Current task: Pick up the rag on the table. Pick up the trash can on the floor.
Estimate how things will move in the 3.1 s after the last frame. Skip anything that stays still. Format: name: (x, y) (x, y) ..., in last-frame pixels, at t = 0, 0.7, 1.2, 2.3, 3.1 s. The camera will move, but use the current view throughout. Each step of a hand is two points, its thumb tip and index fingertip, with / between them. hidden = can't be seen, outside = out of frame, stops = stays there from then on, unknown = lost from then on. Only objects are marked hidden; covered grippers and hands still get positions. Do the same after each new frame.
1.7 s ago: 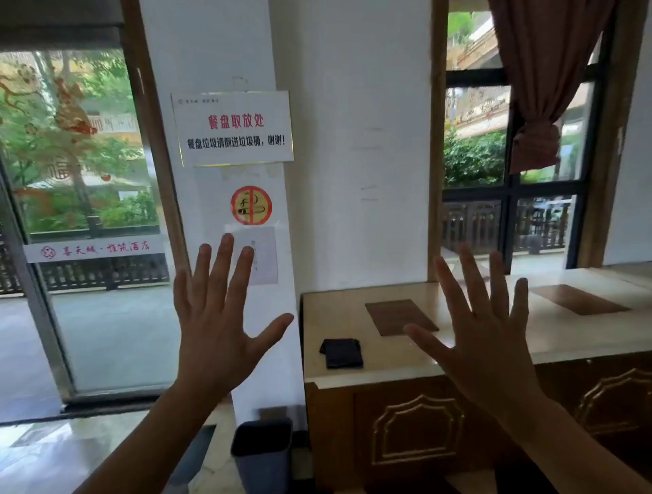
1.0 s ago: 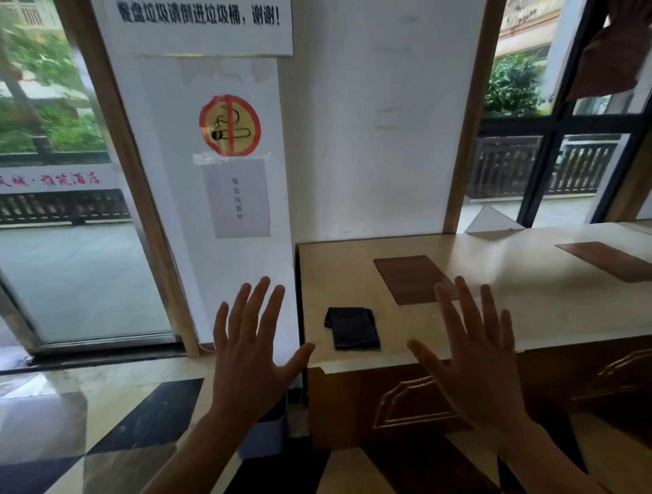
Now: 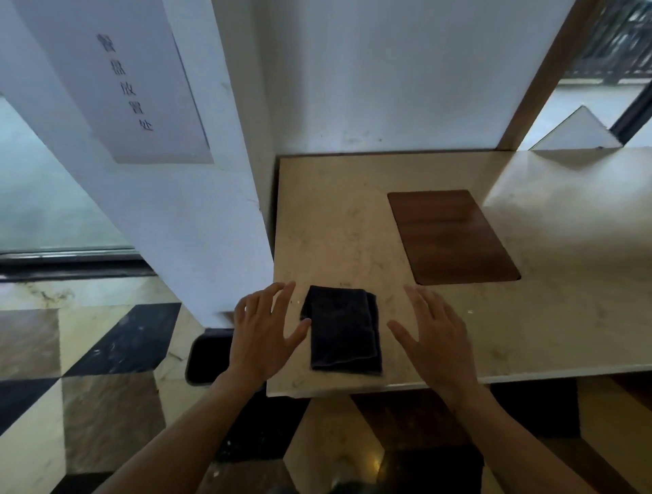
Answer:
dark blue rag: (343, 329) (343, 329) (344, 326) (21, 364) outside
left hand: (307, 318)/(290, 285) (316, 301)/(308, 283) (315, 289)/(311, 287) outside outside
right hand: (390, 321)/(408, 287) (361, 305)/(370, 284) (369, 296)/(369, 294) (108, 295)/(108, 287) outside

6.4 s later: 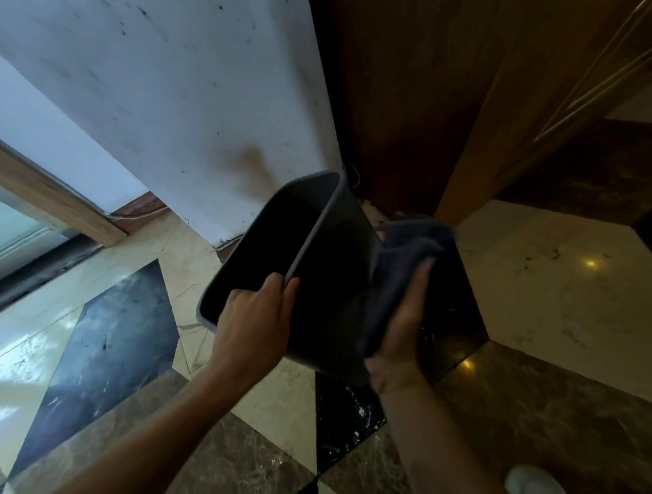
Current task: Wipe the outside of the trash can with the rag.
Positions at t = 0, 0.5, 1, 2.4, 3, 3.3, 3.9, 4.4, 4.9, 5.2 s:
dark blue rag: hidden (346, 243) (385, 288) (392, 293) (419, 294) (429, 289) (327, 222) (419, 281) (321, 222) (383, 251)
gray plastic trash can: (301, 275) (315, 286) (310, 289) (316, 294) (329, 258) (325, 265) (329, 263) (333, 264) (330, 275) (315, 273)
left hand: (299, 282)/(290, 306) (281, 283)/(274, 311) (254, 285)/(255, 316) (294, 179)/(288, 197) (273, 242)/(271, 253) (267, 214)/(274, 225) (287, 241)/(301, 259) (268, 232)/(283, 256) (277, 256)/(285, 276) (254, 260)/(267, 277)

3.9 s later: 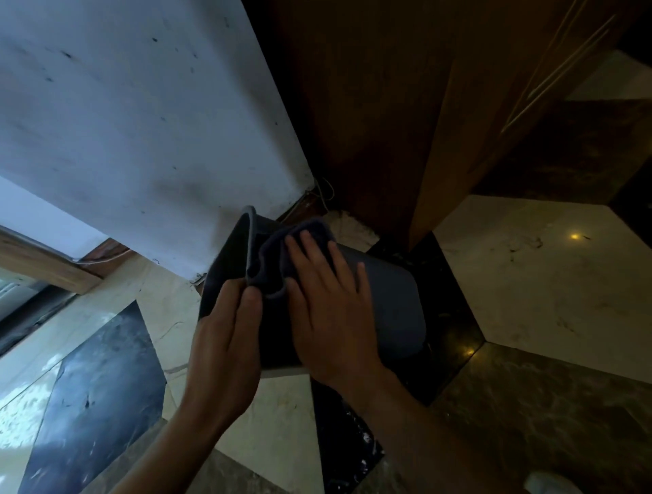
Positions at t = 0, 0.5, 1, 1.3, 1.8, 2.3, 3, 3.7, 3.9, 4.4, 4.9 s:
dark blue rag: (293, 257) (406, 295) (288, 258) (362, 272) (386, 291) (398, 314) (377, 318) (303, 268) (352, 266) (302, 298) (395, 285)
gray plastic trash can: (306, 295) (310, 294) (308, 307) (290, 310) (264, 328) (272, 338) (301, 328) (313, 314) (311, 317) (314, 313) (314, 320)
left hand: (251, 287)/(270, 304) (230, 279)/(251, 301) (242, 306)/(255, 326) (217, 313)/(235, 329) (192, 224)/(203, 260) (216, 256)/(217, 284) (225, 302)/(236, 308) (262, 332)/(265, 344) (249, 336)/(259, 343) (270, 336)/(275, 353) (256, 336)/(263, 351)
right hand: (293, 278)/(292, 236) (418, 286)/(410, 278) (273, 290)/(278, 246) (360, 275)/(366, 257) (392, 292)/(395, 287) (405, 308)/(401, 307) (392, 320)/(388, 311) (308, 274)/(314, 240) (359, 273)/(365, 249) (299, 333)/(295, 297) (397, 289)/(405, 278)

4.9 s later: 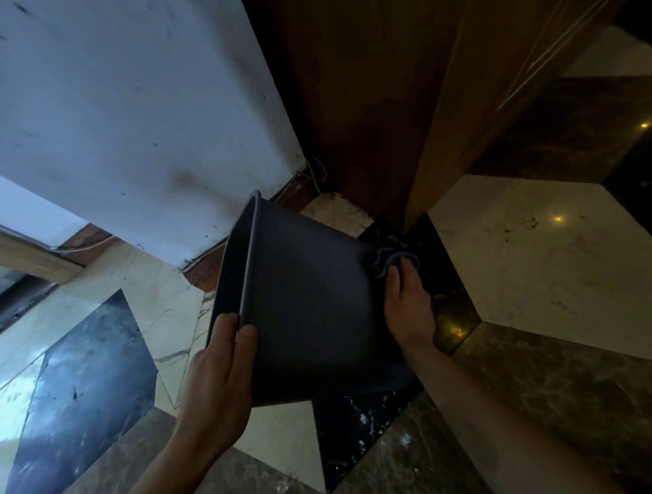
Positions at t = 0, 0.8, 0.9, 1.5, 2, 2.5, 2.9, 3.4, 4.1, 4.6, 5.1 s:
dark blue rag: (391, 267) (429, 289) (428, 269) (428, 262) (278, 252) (400, 259) (259, 248) (396, 254) (411, 289) (376, 313) (347, 277)
gray plastic trash can: (311, 304) (308, 293) (304, 273) (301, 296) (306, 296) (304, 286) (315, 292) (294, 300) (278, 306) (265, 342) (267, 349)
left hand: (250, 322)/(257, 337) (272, 181)/(270, 214) (257, 215)/(259, 238) (221, 242)/(237, 261) (229, 272)/(258, 276) (216, 263)/(249, 267) (232, 286)/(257, 296) (209, 301)/(244, 299) (216, 187)/(217, 223) (202, 278)/(215, 272) (209, 293)/(225, 274)
right hand: (394, 270)/(401, 259) (445, 275)/(428, 277) (445, 265)/(425, 266) (453, 245)/(429, 263) (294, 256)/(291, 214) (413, 257)/(407, 250) (262, 273)/(262, 234) (403, 257)/(397, 258) (418, 279)/(411, 278) (383, 308)/(378, 308) (350, 250)/(352, 251)

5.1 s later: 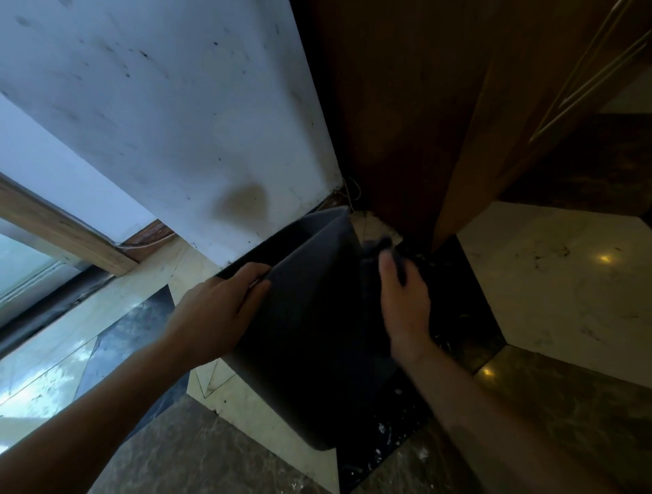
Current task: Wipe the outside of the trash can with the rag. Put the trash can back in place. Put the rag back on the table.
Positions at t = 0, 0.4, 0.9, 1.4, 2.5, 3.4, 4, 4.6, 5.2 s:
dark blue rag: (377, 280) (382, 233) (370, 234) (385, 204) (389, 166) hidden hidden hidden hidden
gray plastic trash can: (308, 326) (307, 317) (295, 320) (302, 245) (303, 251) (296, 232) stops
left hand: (263, 277)/(274, 266) (241, 284)/(250, 275) (177, 286)/(184, 282) (203, 253)/(197, 240) (198, 213)/(202, 212) unknown
right hand: (381, 255)/(382, 258) (357, 236)/(363, 236) (346, 235)/(351, 224) (353, 188)/(366, 172) (362, 139)/(377, 137) unknown

